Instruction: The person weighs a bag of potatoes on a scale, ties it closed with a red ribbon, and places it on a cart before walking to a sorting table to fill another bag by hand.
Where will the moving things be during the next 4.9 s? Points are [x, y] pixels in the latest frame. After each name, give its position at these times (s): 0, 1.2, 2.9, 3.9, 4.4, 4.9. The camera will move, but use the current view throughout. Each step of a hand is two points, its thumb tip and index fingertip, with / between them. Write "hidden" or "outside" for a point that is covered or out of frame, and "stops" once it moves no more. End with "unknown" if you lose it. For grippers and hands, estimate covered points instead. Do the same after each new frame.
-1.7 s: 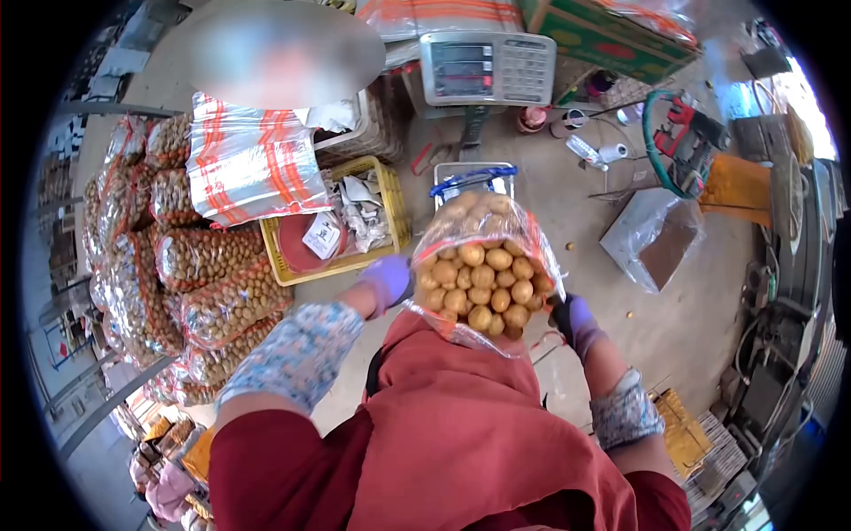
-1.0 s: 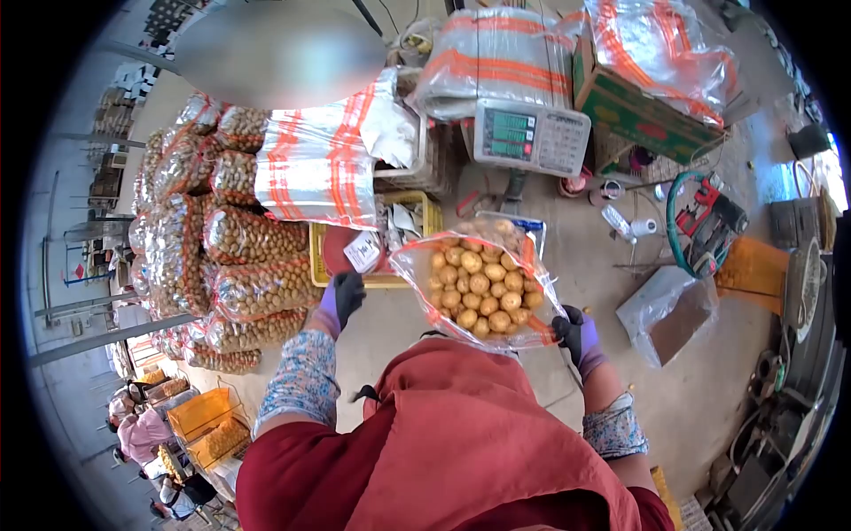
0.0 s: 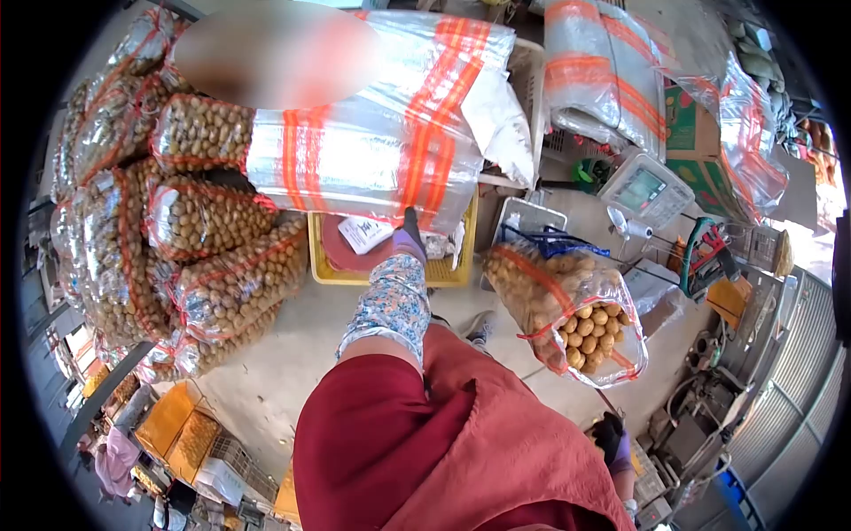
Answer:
clear plastic bag with orange stripes: [366, 159] [311, 225] [495, 308] [547, 510] [531, 488] [534, 413]
left hand: [408, 208]/[416, 215] [152, 241]/[165, 239] [488, 339]/[498, 323] [372, 135]/[386, 126] [548, 457]/[597, 449] [586, 383]/[595, 374]
right hand: [603, 422]/[602, 414] [516, 404]/[520, 364] [644, 371]/[641, 357] [554, 530]/[556, 524] [524, 512]/[530, 504] [558, 489]/[559, 480]

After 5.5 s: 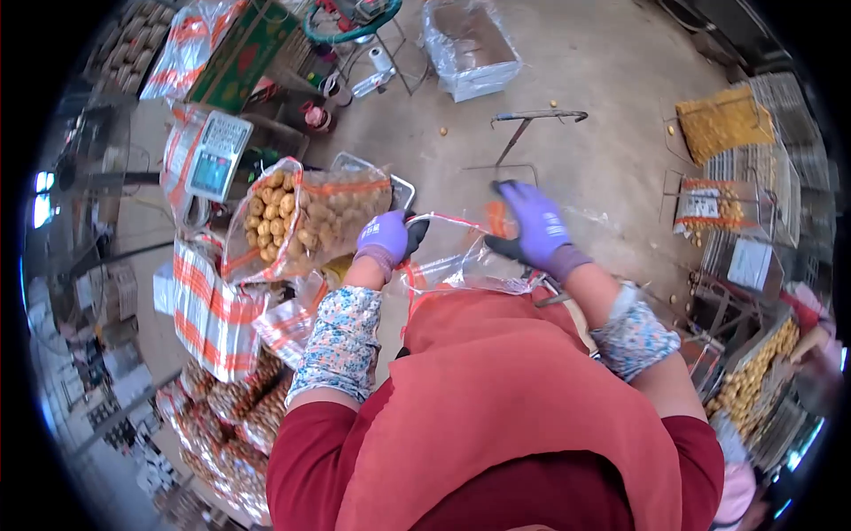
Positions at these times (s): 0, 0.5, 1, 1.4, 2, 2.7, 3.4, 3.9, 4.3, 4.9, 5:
clear plastic bag with orange stripes: [459, 263] [538, 231] [511, 185] [511, 183] [516, 204] [525, 191] [536, 229] [545, 222] [544, 199] [552, 182] [550, 173]
metal bag-holder stand: [525, 192] [525, 192] [525, 192] [537, 214] [550, 218] [549, 208] [548, 204] [540, 216] [534, 203] [519, 226] [515, 223]
left hand: [424, 226]/[412, 220] [504, 196]/[492, 184] [475, 132]/[477, 126] [478, 128]/[484, 122] [487, 150]/[491, 146] [551, 208]/[520, 213] [526, 280]/[523, 273] [516, 269]/[514, 273] [512, 255]/[517, 260] [398, 387]/[399, 386] [398, 404]/[402, 401]
right hand: [501, 229]/[507, 181] [585, 172]/[571, 159] [567, 129]/[557, 120] [561, 131]/[553, 130] [592, 188]/[591, 167] [575, 258]/[575, 236] [597, 240]/[599, 230] [601, 257]/[597, 244] [589, 228]/[597, 209] [556, 277]/[556, 270] [555, 271]/[556, 263]

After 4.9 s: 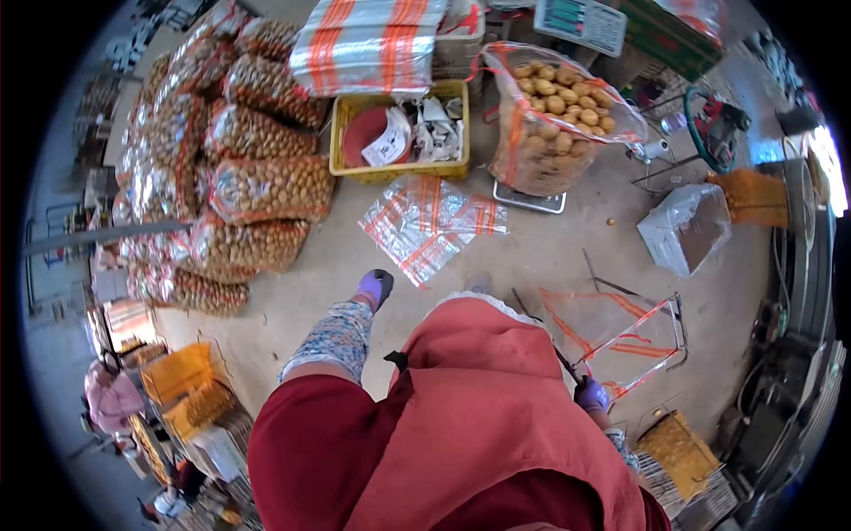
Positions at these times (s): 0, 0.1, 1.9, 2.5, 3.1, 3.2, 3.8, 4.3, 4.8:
clear plastic bag with orange stripes: [614, 339] [619, 334] [628, 293] stops
spare clear plastic bags with orange stripes: [425, 223] [425, 223] [412, 246] [401, 107] outside outside [403, 11] stops
metal bag-holder stand: [612, 339] [612, 334] [621, 298] stops
left hand: [391, 278]/[389, 277] [378, 288]/[379, 289] [354, 277]/[345, 264] [371, 79]/[371, 93] outside [389, 5]/[387, 5] [457, 40]/[460, 34] [549, 107]/[563, 76] [558, 106]/[574, 79]
right hand: [581, 385]/[583, 383] [586, 382]/[588, 380] [411, 261]/[409, 260] [447, 119]/[458, 89] [474, 69]/[487, 67] [473, 74]/[480, 75] [547, 191]/[559, 189] [579, 115]/[601, 119] [585, 76]/[585, 87]

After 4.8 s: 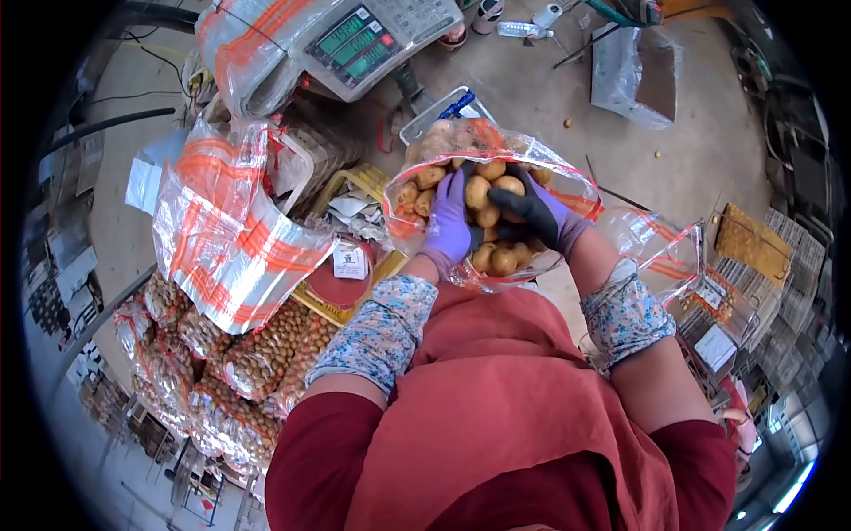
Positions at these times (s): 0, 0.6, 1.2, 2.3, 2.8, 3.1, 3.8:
handful of potatoes: [492, 196] [646, 270] hidden hidden hidden hidden hidden
handful of potatoes: hidden hidden hidden [482, 234] [518, 233] [657, 308] hidden
left hand: [482, 218]/[467, 162] [600, 284]/[626, 249] [638, 310]/[660, 294] [471, 253]/[469, 213] [505, 247]/[502, 228] [661, 310]/[655, 297] [427, 225]/[405, 202]
right hand: [493, 196]/[489, 164] [679, 297]/[649, 247] [657, 290]/[659, 278] [492, 241]/[486, 232] [531, 242]/[535, 210] [672, 309]/[659, 279] [649, 290]/[650, 277]

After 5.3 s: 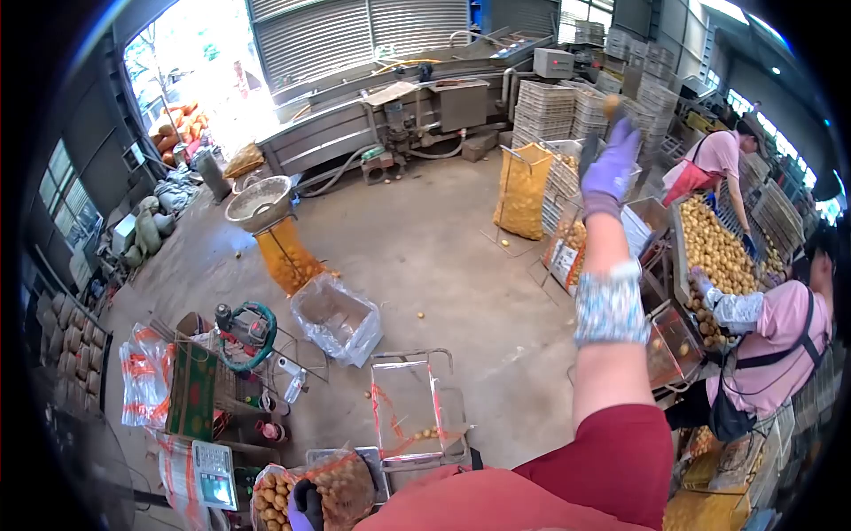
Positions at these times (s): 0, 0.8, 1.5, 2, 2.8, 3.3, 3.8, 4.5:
yellow potato: hidden hidden hidden hidden [301, 520] [398, 475] [437, 409] hidden
left hand: [308, 492]/[308, 483] [319, 526]/[316, 518] outside [275, 519]/[259, 512] [269, 497]/[265, 509] [314, 509]/[289, 492] outside/[252, 530] [296, 518]/[291, 510]
right hand: [600, 135]/[629, 114] [511, 350]/[510, 350] [275, 516]/[259, 500] [289, 508]/[269, 494] [426, 459]/[427, 449] [311, 487]/[312, 486] [456, 407]/[456, 410] [310, 479]/[314, 472]

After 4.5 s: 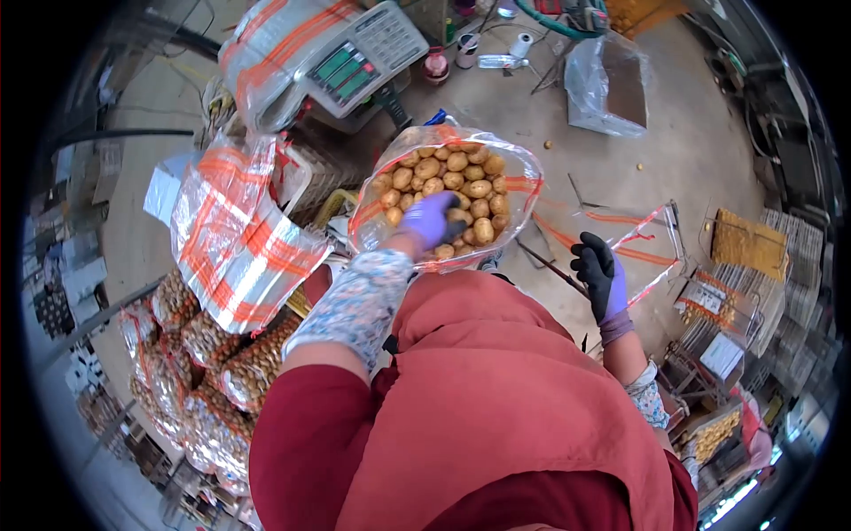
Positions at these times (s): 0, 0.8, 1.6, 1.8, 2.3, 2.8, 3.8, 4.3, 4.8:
clear plastic bag with orange stripes: [628, 246] [632, 257] [603, 296] [596, 332] [556, 413] [542, 447] [631, 443] hidden hidden
metal bag-holder stand: [618, 252] [626, 263] [596, 299] [587, 332] [550, 419] [545, 433] [636, 436] hidden hidden
left hand: [458, 226]/[455, 206] [445, 278]/[433, 254] [448, 363]/[454, 339] [422, 366]/[433, 347] [449, 346]/[453, 324] [612, 381]/[620, 369] [674, 365]/[676, 354] [696, 392]/[697, 376] [625, 381]/[617, 366]
right hand: [586, 251]/[581, 237] [595, 307]/[609, 292] [557, 350]/[560, 337] [529, 366]/[535, 348] [544, 389]/[547, 388] [560, 413]/[558, 411] [667, 427]/[667, 427] [681, 430]/[680, 431] [722, 374]/[732, 364]

